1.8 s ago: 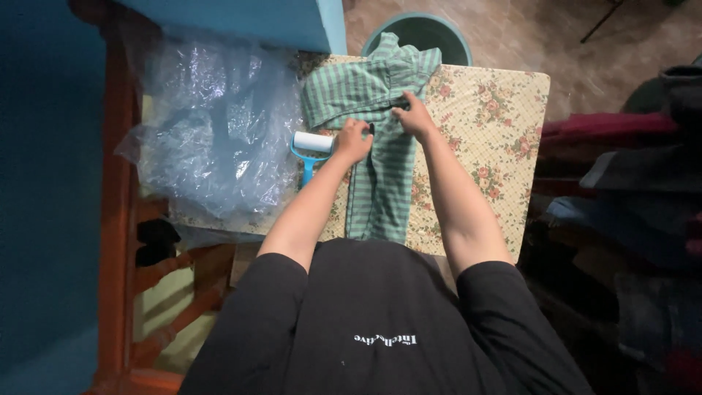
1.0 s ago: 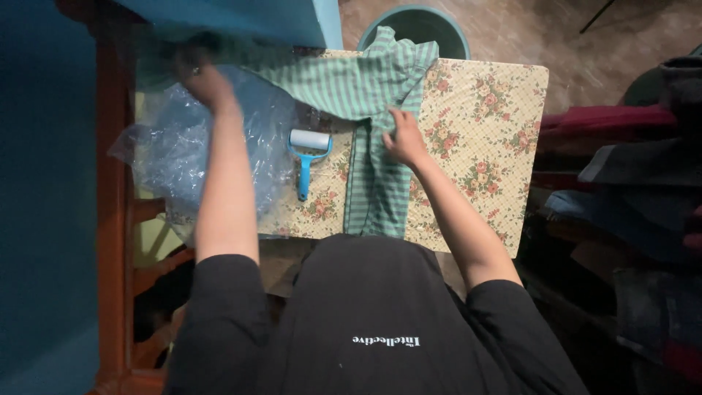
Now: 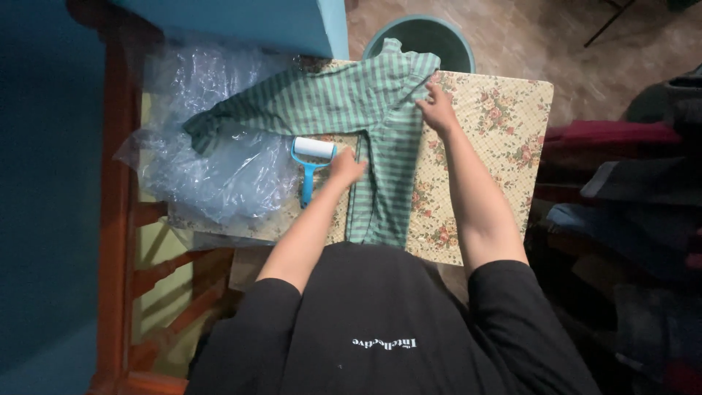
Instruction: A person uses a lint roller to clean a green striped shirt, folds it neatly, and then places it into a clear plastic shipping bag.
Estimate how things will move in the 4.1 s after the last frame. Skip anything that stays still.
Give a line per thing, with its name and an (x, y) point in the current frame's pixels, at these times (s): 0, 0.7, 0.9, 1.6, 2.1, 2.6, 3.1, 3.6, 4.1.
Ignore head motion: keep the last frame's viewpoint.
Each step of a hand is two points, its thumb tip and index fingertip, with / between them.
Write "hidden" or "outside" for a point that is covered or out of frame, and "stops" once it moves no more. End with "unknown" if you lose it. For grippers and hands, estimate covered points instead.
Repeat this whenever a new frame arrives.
green striped shirt: (384, 118) (383, 123) (382, 134) (384, 147) (382, 149) (385, 145) (385, 145) (378, 139) (379, 142)
left hand: (366, 162)/(355, 157) (364, 192)/(363, 188) (364, 211)/(363, 209) (361, 226)/(358, 221) (361, 219)/(354, 220) (269, 124)/(242, 128) (261, 107)/(249, 106) (197, 88)/(182, 86) (355, 182)/(348, 179)
right hand: (414, 99)/(425, 82) (403, 118)/(409, 98) (404, 143)/(411, 124) (427, 123)/(430, 117) (419, 113)/(425, 87) (424, 122)/(431, 94) (423, 125)/(415, 95) (415, 129)/(429, 99) (394, 170)/(404, 161)

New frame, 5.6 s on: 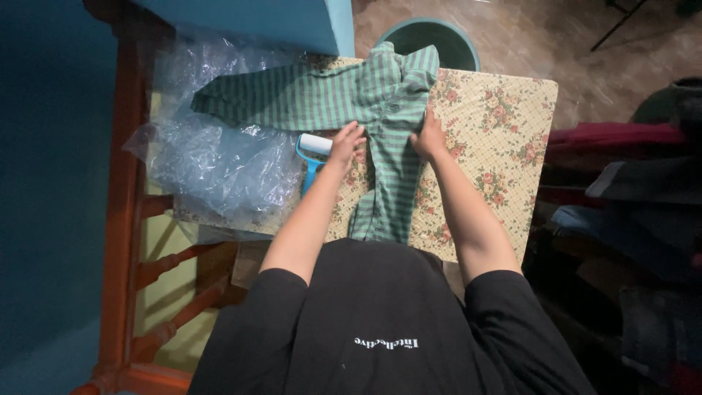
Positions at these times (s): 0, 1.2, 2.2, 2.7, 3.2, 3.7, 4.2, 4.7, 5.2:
green striped shirt: (386, 123) (396, 137) (394, 136) (392, 136) (390, 137) (392, 132) (392, 132) (384, 137) (386, 127)
blue lint roller: (314, 154) (314, 154) (314, 154) (314, 154) (314, 154) (331, 155) (394, 169) (402, 115) (394, 148)
left hand: (363, 126)/(355, 122) (372, 185)/(370, 173) (374, 220)/(371, 221) (368, 236)/(360, 239) (363, 218)/(355, 225) (339, 178)/(331, 171) (382, 185)/(380, 177) (374, 193)/(372, 180) (375, 185)/(377, 165)
right hand: (411, 134)/(428, 104) (410, 191)/(412, 185) (394, 229)/(413, 216) (395, 224)/(416, 193) (407, 210)/(402, 187) (408, 202)/(405, 198) (383, 196)/(393, 179) (391, 136)/(401, 127) (384, 170)/(395, 166)

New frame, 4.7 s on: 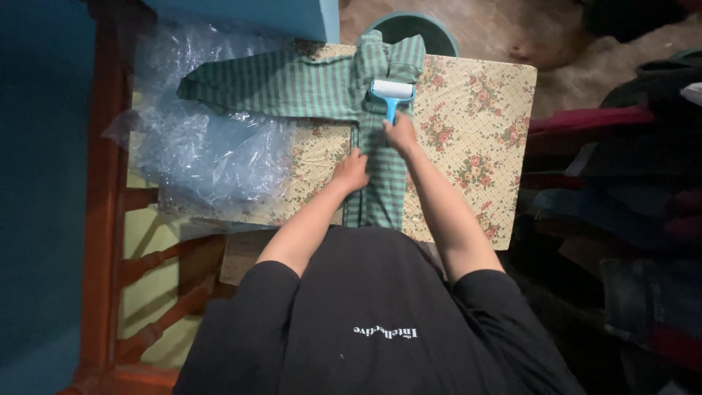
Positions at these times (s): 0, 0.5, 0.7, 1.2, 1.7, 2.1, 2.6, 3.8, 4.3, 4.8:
green striped shirt: (375, 121) (377, 110) (375, 122) (376, 121) (378, 119) (383, 119) (383, 129) (375, 138) (368, 134) (369, 137)
blue lint roller: (392, 99) (385, 131) (390, 114) (400, 107) (405, 82) (455, 116) (457, 129) stops
left hand: (366, 177)/(364, 164) (367, 170)/(368, 150) (365, 172)/(365, 151) (369, 176)/(366, 157) (371, 177)/(369, 156) (355, 176)/(351, 165) (355, 189)/(354, 174) (321, 130)/(314, 136) (256, 99)/(260, 91) (191, 120)/(195, 118)
right hand: (382, 120)/(391, 112) (376, 154)/(387, 150) (384, 138)/(391, 135) (385, 128)/(400, 124) (395, 99)/(405, 95) (446, 136)/(452, 135) (396, 188)/(411, 180) (392, 183)/(400, 169) (383, 170)/(388, 142) (383, 165)/(387, 146)

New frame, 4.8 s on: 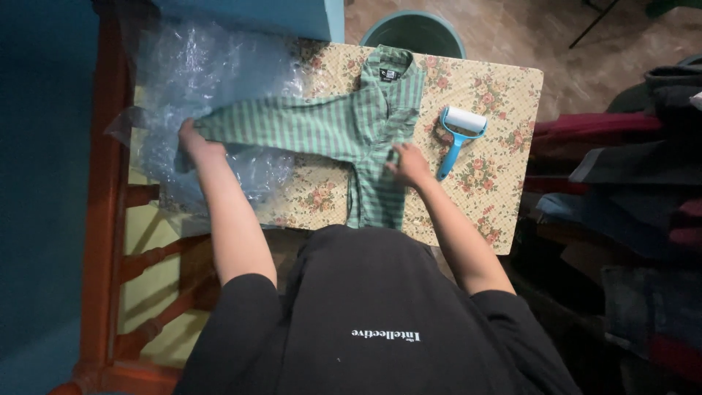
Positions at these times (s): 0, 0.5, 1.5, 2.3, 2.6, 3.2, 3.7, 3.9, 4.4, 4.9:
green striped shirt: (373, 137) (378, 134) (379, 134) (380, 142) (378, 148) (395, 152) (395, 153) (397, 147) (396, 149) (402, 145)
blue lint roller: (461, 131) (462, 126) (421, 87) (414, 123) (411, 136) (442, 144) (366, 163) (371, 135) (382, 133) (382, 133)
left hand: (193, 116)/(198, 114) (373, 154)/(364, 127) (371, 189)/(361, 152) (366, 195)/(355, 168) (364, 208)/(362, 182) (376, 197)/(374, 186) (296, 146)/(291, 154) (289, 149)/(281, 156) (295, 144)/(301, 147) (293, 150)/(274, 156)
right hand: (387, 165)/(391, 146) (450, 145)/(456, 144) (417, 99)/(421, 99) (407, 137)/(417, 144) (403, 156)/(405, 162) (433, 158)/(447, 156) (364, 178)/(371, 181) (368, 150)/(374, 151) (413, 144)/(442, 132) (415, 137)/(424, 137)

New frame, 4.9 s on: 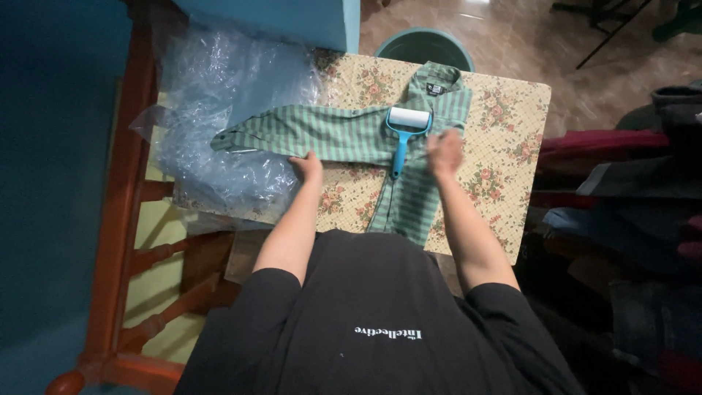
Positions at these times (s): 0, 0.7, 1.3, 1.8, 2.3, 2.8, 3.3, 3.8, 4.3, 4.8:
green striped shirt: (417, 147) (414, 145) (412, 145) (408, 143) (405, 143) (399, 141) (402, 144) (406, 148) (421, 154) (427, 155)
blue lint roller: (407, 128) (379, 155) (356, 147) (358, 121) (325, 132) (302, 147) (302, 129) (472, 147) (491, 161) (491, 157)
left hand: (311, 148)/(291, 154) (349, 176)/(350, 158) (332, 148)/(337, 151) (326, 157)/(325, 153) (318, 177)/(323, 165) (321, 182)/(322, 169) (314, 166)/(323, 168) (304, 143)/(303, 140) (418, 153)/(415, 160) (410, 213)/(395, 215)
right hand: (432, 137)/(441, 137) (370, 180)/(382, 178) (347, 180)/(355, 169) (347, 147)/(357, 144) (323, 166)/(329, 162) (297, 174)/(308, 173) (312, 152)/(316, 154) (464, 175)/(463, 174) (476, 183)/(486, 183) (425, 190)/(423, 180)

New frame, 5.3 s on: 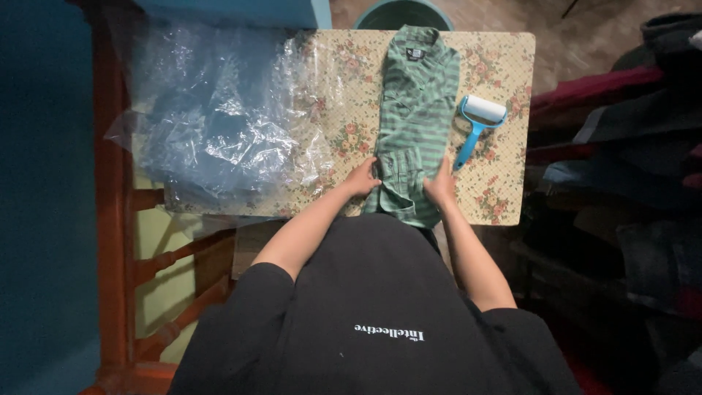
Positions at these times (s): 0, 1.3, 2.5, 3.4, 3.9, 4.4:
green striped shirt: (414, 126) (380, 121) (382, 125) (377, 121) (375, 117) (370, 111)
left hand: (382, 183)/(375, 158) (351, 158)/(349, 158) (358, 182)/(348, 169) (352, 214)/(347, 213) (353, 165)/(345, 166) (342, 128)/(334, 116)
right hand: (421, 176)/(444, 153) (392, 164)/(390, 156) (385, 224)/(389, 227) (401, 206)/(405, 193) (390, 169)/(398, 153) (392, 110)/(406, 90)

